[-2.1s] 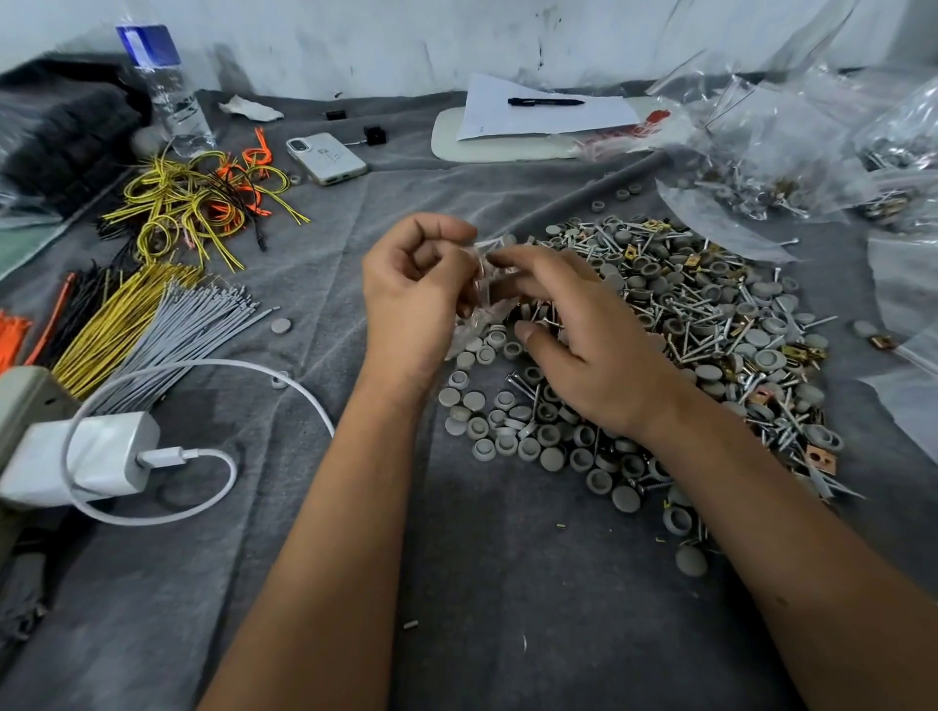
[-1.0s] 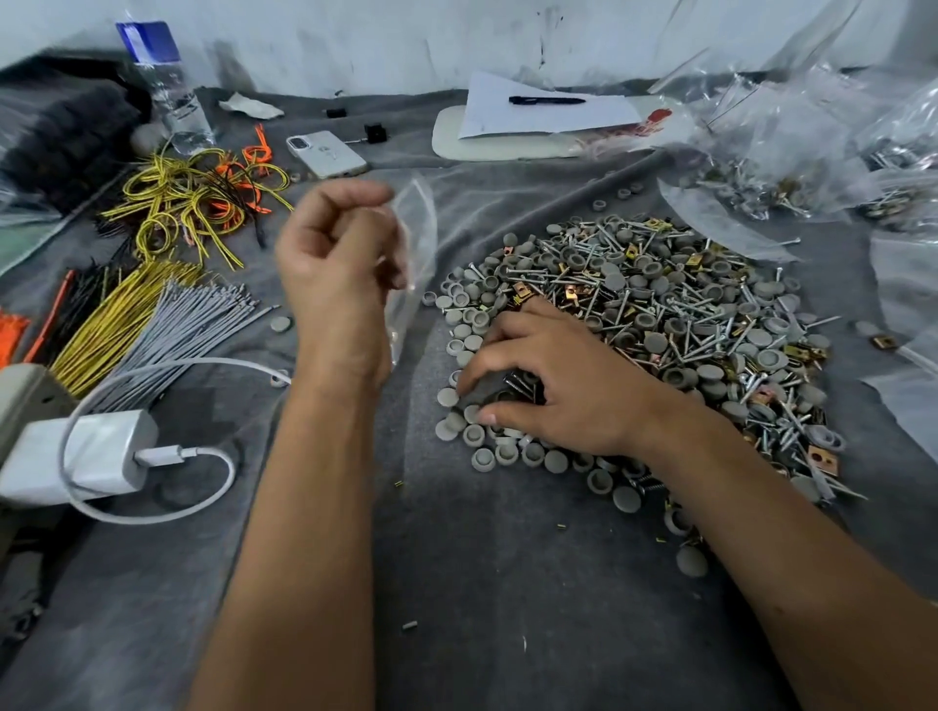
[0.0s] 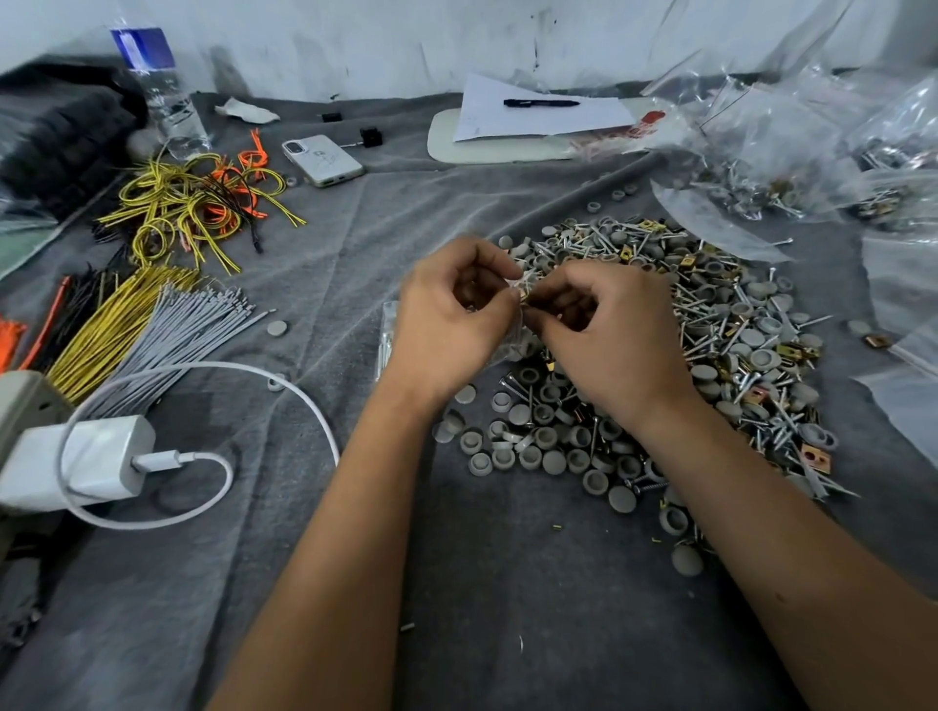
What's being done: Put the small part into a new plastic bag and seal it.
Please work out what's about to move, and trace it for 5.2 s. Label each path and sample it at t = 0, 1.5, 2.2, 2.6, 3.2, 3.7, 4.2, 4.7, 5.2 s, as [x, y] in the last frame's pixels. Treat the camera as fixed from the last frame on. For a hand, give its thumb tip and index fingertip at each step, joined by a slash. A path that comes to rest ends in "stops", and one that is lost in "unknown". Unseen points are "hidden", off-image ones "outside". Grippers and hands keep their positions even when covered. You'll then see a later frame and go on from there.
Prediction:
small clear zip bag: [506, 330] [401, 274] [491, 315] [497, 329] [446, 269] [374, 280] [342, 308] [487, 297] [513, 327]
silver screw: hidden hidden hidden hidden hidden hidden [479, 386] [501, 339] [523, 293]
left hand: [505, 298]/[511, 281] [373, 246]/[372, 229] [478, 287]/[487, 271] [494, 291]/[502, 273] [421, 236]/[421, 218] [343, 243]/[326, 241] [274, 272]/[264, 272] [468, 269]/[474, 252] [502, 294]/[507, 280]
right hand: [526, 312]/[528, 299] [467, 407]/[458, 383] [535, 279]/[536, 277] [525, 308]/[517, 292] [510, 316]/[508, 303] [461, 402]/[450, 375] [464, 396]/[475, 381] [538, 272]/[540, 264] [526, 303]/[528, 288]

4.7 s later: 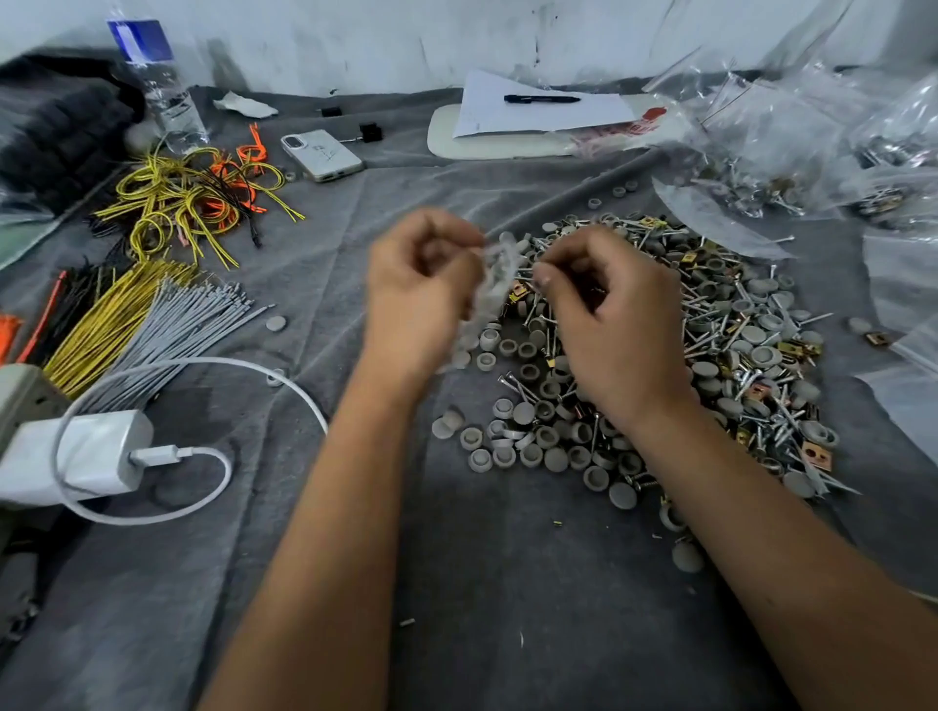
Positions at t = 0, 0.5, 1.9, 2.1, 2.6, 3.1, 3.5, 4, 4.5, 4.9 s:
small clear zip bag: [488, 293] [513, 323] [500, 304] [499, 308] [473, 305] [477, 304] [476, 303] [481, 305] [492, 304] [509, 322]
silver screw: [502, 335] [524, 289] hidden hidden hidden hidden hidden hidden hidden hidden
left hand: [469, 264]/[475, 247] [503, 290]/[508, 275] [476, 277]/[506, 279] [481, 272]/[502, 282] [453, 259]/[476, 259] [458, 258]/[479, 261] [455, 260]/[478, 260] [461, 271]/[482, 262] [476, 284]/[478, 266] [506, 295]/[505, 284]
right hand: [539, 268]/[541, 259] [527, 299]/[529, 284] [541, 272]/[527, 268] [575, 285]/[579, 259] [561, 304]/[572, 276] [569, 290]/[588, 282] [606, 298]/[599, 294] [602, 295]/[600, 290] [557, 311]/[557, 285] [536, 297]/[537, 275]

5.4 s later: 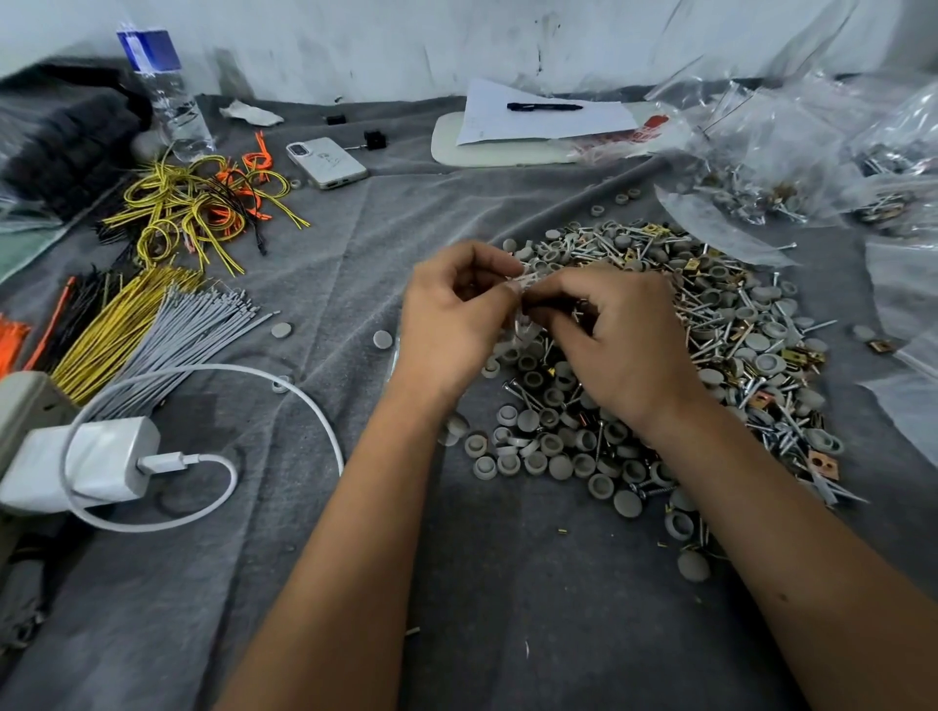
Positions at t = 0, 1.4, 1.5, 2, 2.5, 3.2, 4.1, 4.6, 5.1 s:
small clear zip bag: [513, 325] [474, 292] [475, 292] [484, 298] [513, 314] [521, 299] [480, 292] [483, 296] [525, 323]
small brass square clip: hidden [525, 339] [525, 339] [532, 322] [541, 302] hidden hidden hidden hidden
left hand: [508, 293]/[514, 278] [451, 269]/[459, 247] [450, 267]/[458, 247] [463, 271]/[471, 253] [501, 296]/[526, 294] [529, 311]/[532, 276] [468, 266]/[470, 239] [468, 272]/[473, 245] [520, 309]/[519, 283]
right hand: [538, 311]/[520, 286] [532, 332]/[531, 316] [531, 330]/[534, 315] [523, 339]/[534, 320] [549, 297]/[540, 288] [542, 304]/[538, 284] [525, 340]/[515, 325] [522, 343]/[529, 329] [548, 301]/[540, 289]

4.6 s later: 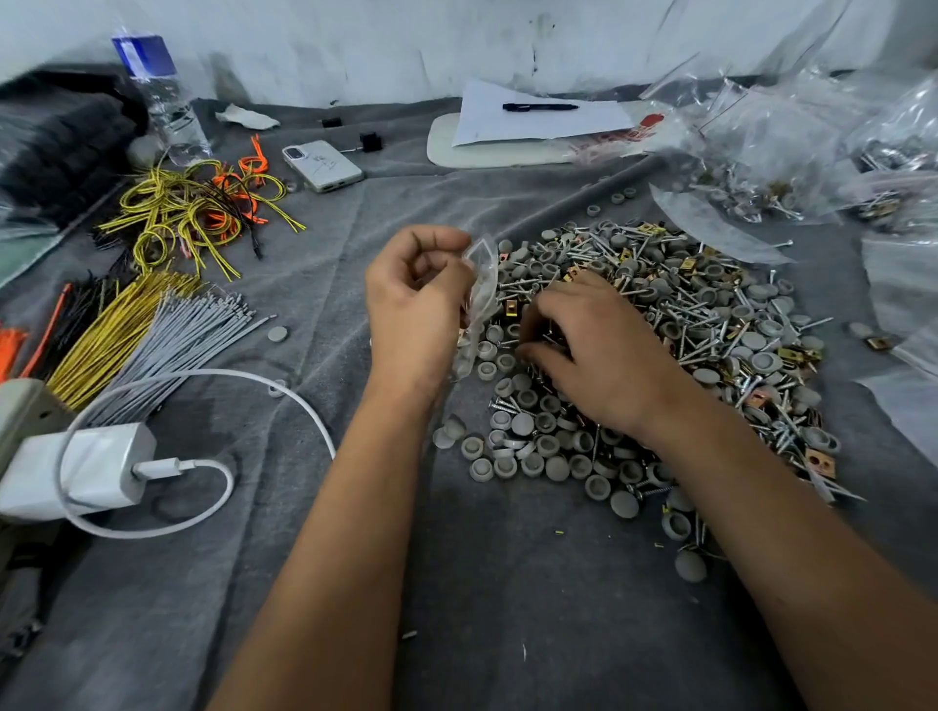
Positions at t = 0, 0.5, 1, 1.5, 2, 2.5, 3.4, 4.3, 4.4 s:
small clear zip bag: [478, 298] [521, 324] [528, 323] [463, 292] [453, 291] [456, 290] [474, 299] [516, 326] [497, 317]
left hand: [463, 274]/[467, 247] [515, 310]/[514, 284] [519, 314]/[525, 285] [443, 269]/[440, 243] [428, 269]/[425, 244] [434, 267]/[431, 243] [458, 281]/[456, 256] [509, 303]/[500, 273] [492, 289]/[480, 261]
right hand: [518, 344]/[525, 330] [543, 302]/[535, 290] [543, 306]/[535, 288] [545, 299]/[540, 288] [545, 325]/[503, 285] [540, 324]/[499, 284] [539, 314]/[521, 298] [539, 307]/[523, 271] [541, 299]/[520, 265]

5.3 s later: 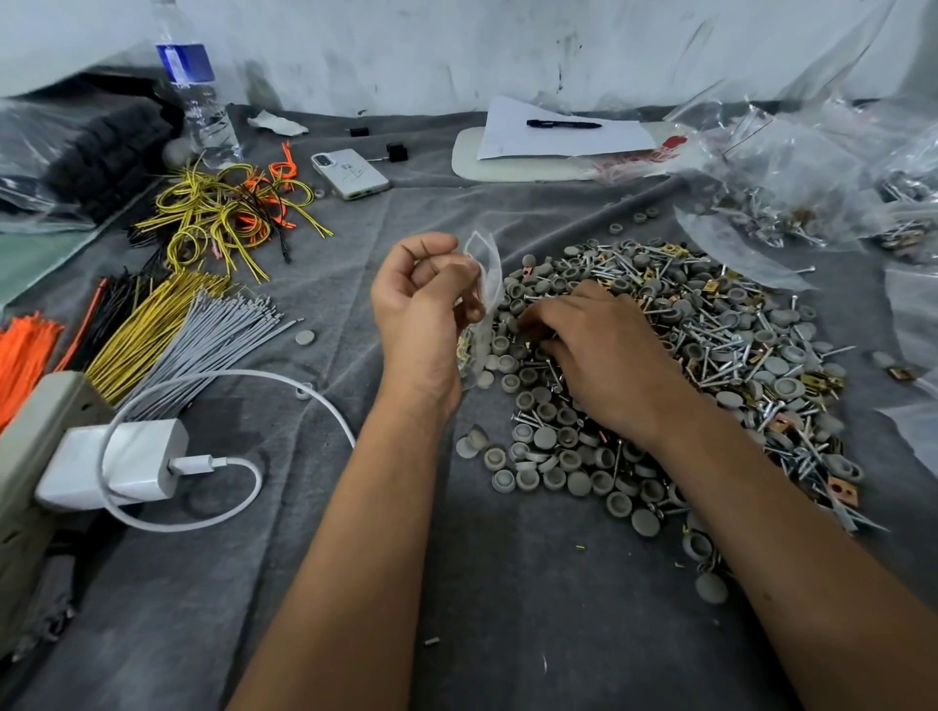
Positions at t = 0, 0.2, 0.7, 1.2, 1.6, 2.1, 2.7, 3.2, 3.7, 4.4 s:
small clear zip bag: [481, 293] [485, 297] [508, 315] [503, 314] [454, 289] [419, 322] [410, 273] [544, 344] [549, 340] [559, 281]
small brass square clip: hidden hidden [526, 373] [526, 373] [519, 384] [520, 387] [527, 359] [559, 312] hidden hidden
left hand: [468, 277]/[454, 252] [476, 272]/[461, 251] [495, 291]/[487, 267] [493, 293]/[486, 266] [450, 252]/[437, 227] [365, 280]/[355, 280] [396, 241]/[378, 225] [543, 320]/[538, 303] [549, 313]/[543, 296] [565, 299]/[554, 285]
right hand: [552, 338]/[523, 316] [541, 346]/[517, 312] [539, 343]/[534, 330] [525, 361]/[518, 326] [519, 378]/[522, 369] [514, 384]/[519, 374] [532, 360]/[532, 352] [567, 311]/[576, 305] [577, 323]/[561, 307] [596, 270]/[615, 245]

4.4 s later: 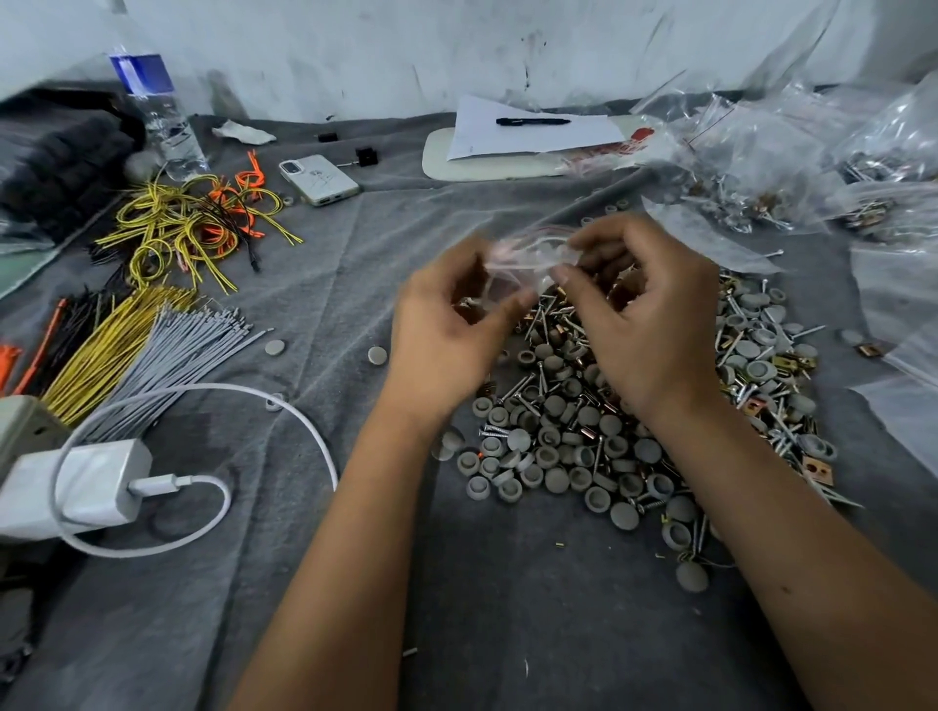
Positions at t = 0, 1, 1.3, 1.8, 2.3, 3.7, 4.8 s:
small clear zip bag: [525, 276] [512, 287] [510, 291] [516, 307] [521, 316] [531, 326] [566, 259]
left hand: [533, 293]/[520, 280] [461, 232]/[482, 233] [449, 225]/[469, 223] [484, 253]/[487, 260] [508, 274]/[509, 273] [514, 284]/[514, 293] [528, 279]/[532, 312]
right hand: [560, 262]/[578, 236] [548, 265]/[542, 271] [561, 253]/[545, 257] [578, 249]/[572, 252] [567, 257]/[560, 265] [555, 269]/[555, 268] [578, 254]/[567, 251]

